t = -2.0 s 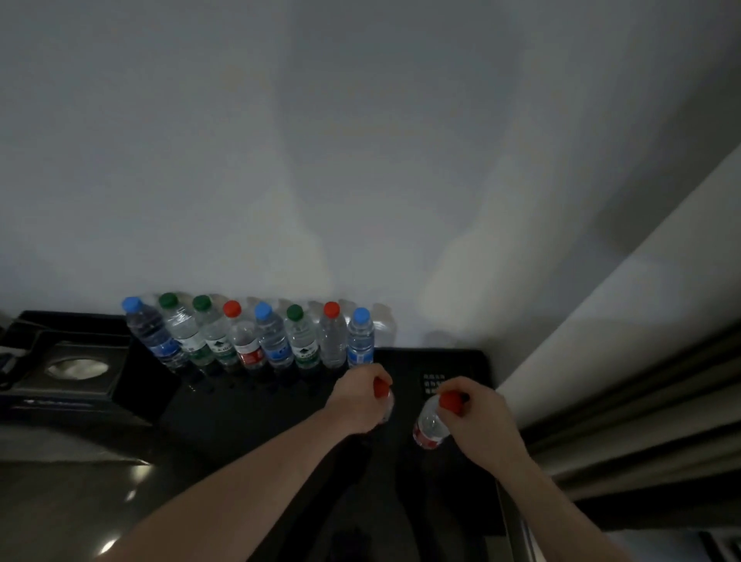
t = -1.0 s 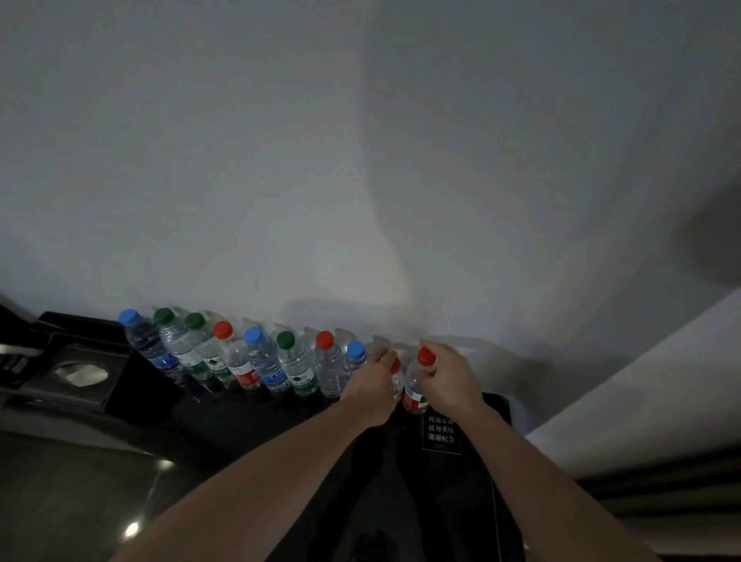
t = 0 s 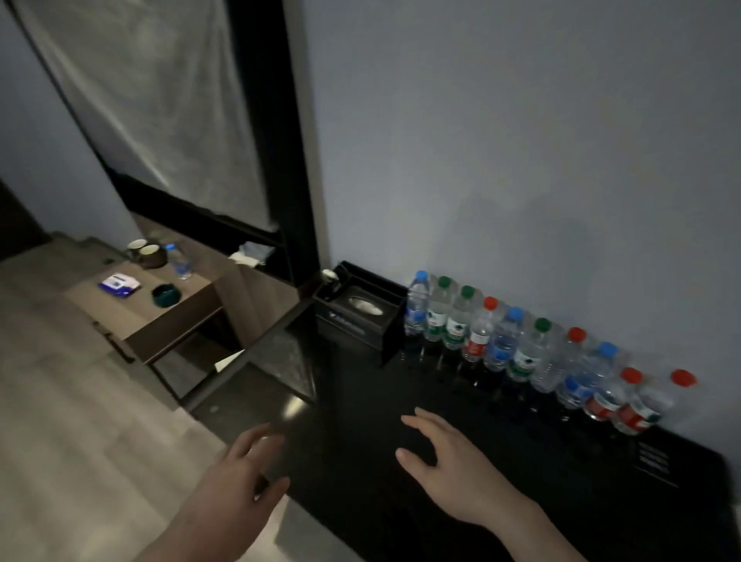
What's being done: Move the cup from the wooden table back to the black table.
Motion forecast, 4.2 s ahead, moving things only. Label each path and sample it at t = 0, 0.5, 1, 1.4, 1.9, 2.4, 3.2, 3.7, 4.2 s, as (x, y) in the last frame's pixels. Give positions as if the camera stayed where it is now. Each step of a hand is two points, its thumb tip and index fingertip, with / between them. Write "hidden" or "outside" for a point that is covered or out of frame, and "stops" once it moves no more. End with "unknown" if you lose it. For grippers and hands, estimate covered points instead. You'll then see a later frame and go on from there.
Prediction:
left hand: (293, 478)/(290, 432) (135, 474)/(139, 426) (94, 369)/(96, 341) (48, 336)/(49, 319) outside (2, 265)/(13, 255) (58, 231)/(63, 230) (110, 237)/(112, 240) (133, 251)/(137, 253)
right hand: (395, 445)/(398, 407) (243, 444)/(258, 404) (173, 347)/(187, 327) (121, 299)/(136, 285) (54, 284)/(82, 275) (66, 259)/(88, 255) (94, 235)/(105, 238) (118, 247)/(125, 249) (136, 257)/(137, 260)

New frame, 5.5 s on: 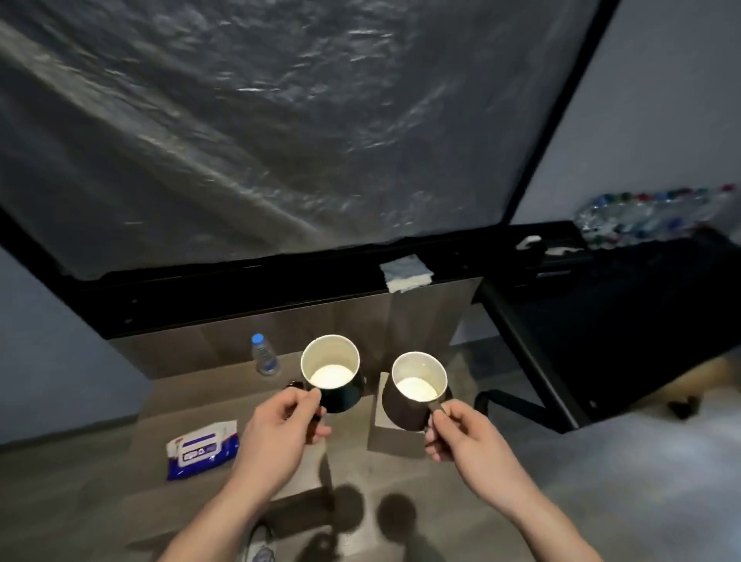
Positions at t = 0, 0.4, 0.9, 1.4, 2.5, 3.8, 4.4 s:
dark green mug: (332, 372) (526, 377) (674, 321) outside outside outside outside
brown mug: (416, 389) (602, 405) outside outside outside outside outside
left hand: (316, 390)/(324, 414) (497, 388)/(498, 416) (637, 334)/(644, 355) (736, 298)/(740, 317) outside outside (729, 232)/(733, 236)
right hand: (435, 416)/(435, 439) (620, 434)/(620, 460) outside outside outside outside (740, 238)/(735, 242)

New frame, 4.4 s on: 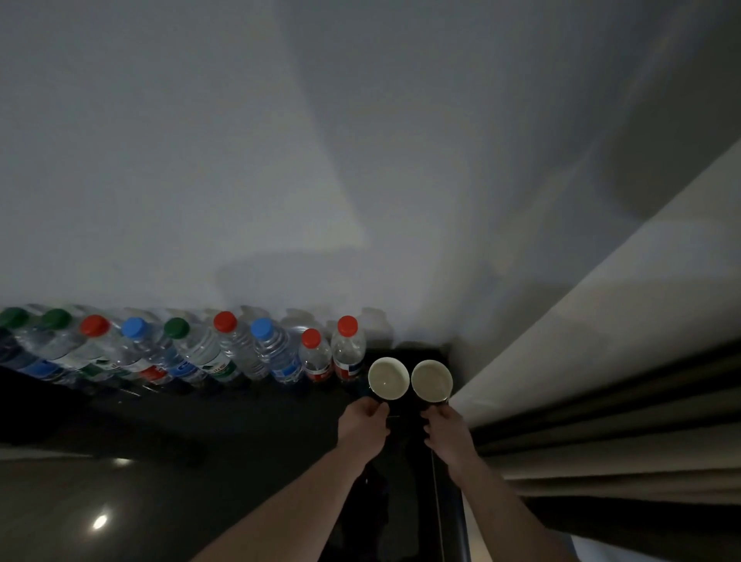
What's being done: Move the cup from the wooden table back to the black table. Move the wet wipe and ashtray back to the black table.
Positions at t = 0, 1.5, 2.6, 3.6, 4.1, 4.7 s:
left hand: (383, 406)/(387, 417) outside unknown
right hand: (429, 414)/(419, 419) outside outside outside outside outside

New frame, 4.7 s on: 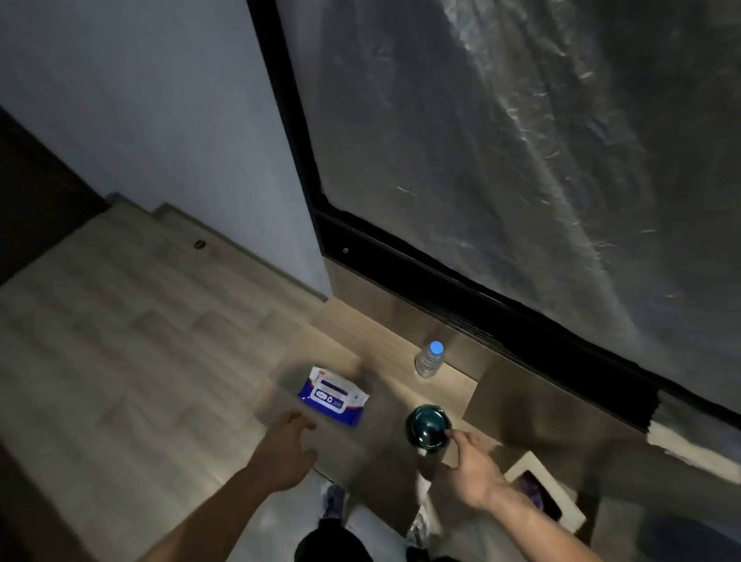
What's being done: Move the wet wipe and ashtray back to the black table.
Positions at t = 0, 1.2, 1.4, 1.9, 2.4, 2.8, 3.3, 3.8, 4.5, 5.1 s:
blue and white wet wipe pack: (333, 396) (328, 401) (317, 410) (347, 462) outside outside outside hidden outside outside
teal ashtray: (428, 428) (409, 442) (399, 463) (443, 541) outside outside hidden hidden hidden outside
left hand: (317, 457)/(311, 431) (317, 405)/(313, 401) (304, 412)/(300, 407) (325, 462)/(325, 450) outside outside outside unknown
right hand: (436, 464)/(447, 434) (406, 466)/(414, 464) (399, 481)/(416, 479) outside outside outside unknown

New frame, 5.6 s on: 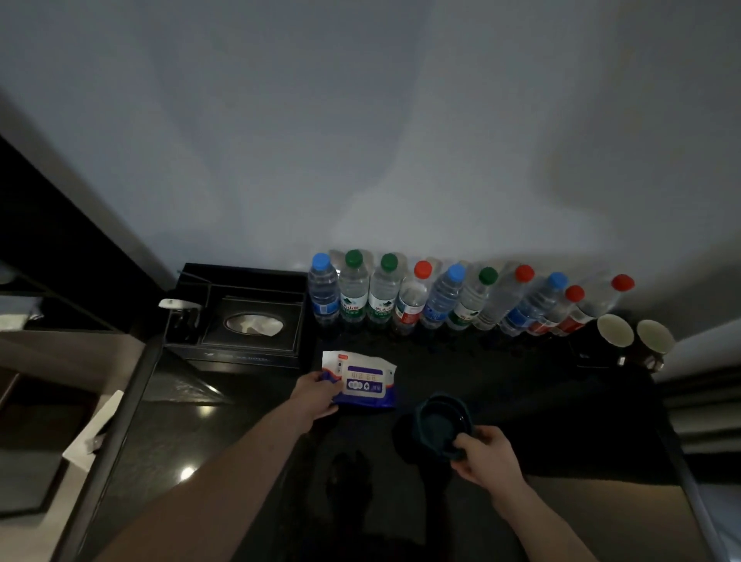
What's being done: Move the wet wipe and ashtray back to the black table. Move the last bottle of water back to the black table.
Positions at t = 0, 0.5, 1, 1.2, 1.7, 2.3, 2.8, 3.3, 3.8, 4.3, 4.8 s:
blue and white wet wipe pack: (359, 379) (358, 355) (356, 349) stops
teal ashtray: (443, 425) (444, 410) (441, 412) (441, 412) (430, 378) (420, 348) stops
left hand: (343, 383)/(327, 374) (343, 364)/(319, 352) (363, 407)/(371, 352) (358, 402)/(369, 346) (355, 402)/(369, 347) (357, 399)/(370, 345) (299, 358)/(298, 364) (303, 356)/(294, 368) (316, 403)/(312, 364) (250, 561)/(258, 487) outside
right hand: (456, 438)/(469, 430) (458, 417)/(470, 409) (453, 420)/(466, 412) (454, 422)/(466, 413) (436, 385)/(451, 383) (425, 359)/(440, 356) (419, 380)/(434, 347) (415, 388)/(427, 352) (404, 414)/(426, 365) (374, 527)/(393, 456) outside

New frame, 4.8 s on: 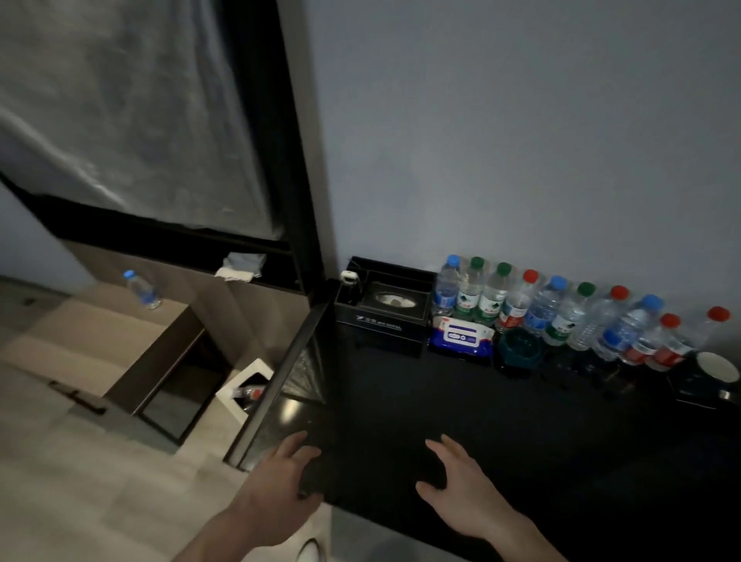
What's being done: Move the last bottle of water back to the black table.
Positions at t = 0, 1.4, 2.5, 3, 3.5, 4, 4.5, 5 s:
small blue-capped water bottle: (142, 290) (142, 290) (139, 291) (138, 309) (65, 320) (74, 417) (170, 468) (331, 471)
left hand: (326, 494)/(328, 447) outside outside outside outside/(20, 309) (3, 387)/(46, 362) (102, 402)/(142, 381) (256, 418)/(283, 399)
right hand: (414, 480)/(421, 430) (29, 342)/(52, 318) (95, 285)/(115, 271) (99, 298)/(109, 294) (20, 299)/(11, 294) outside (103, 443)/(96, 430) (297, 446)/(294, 432)

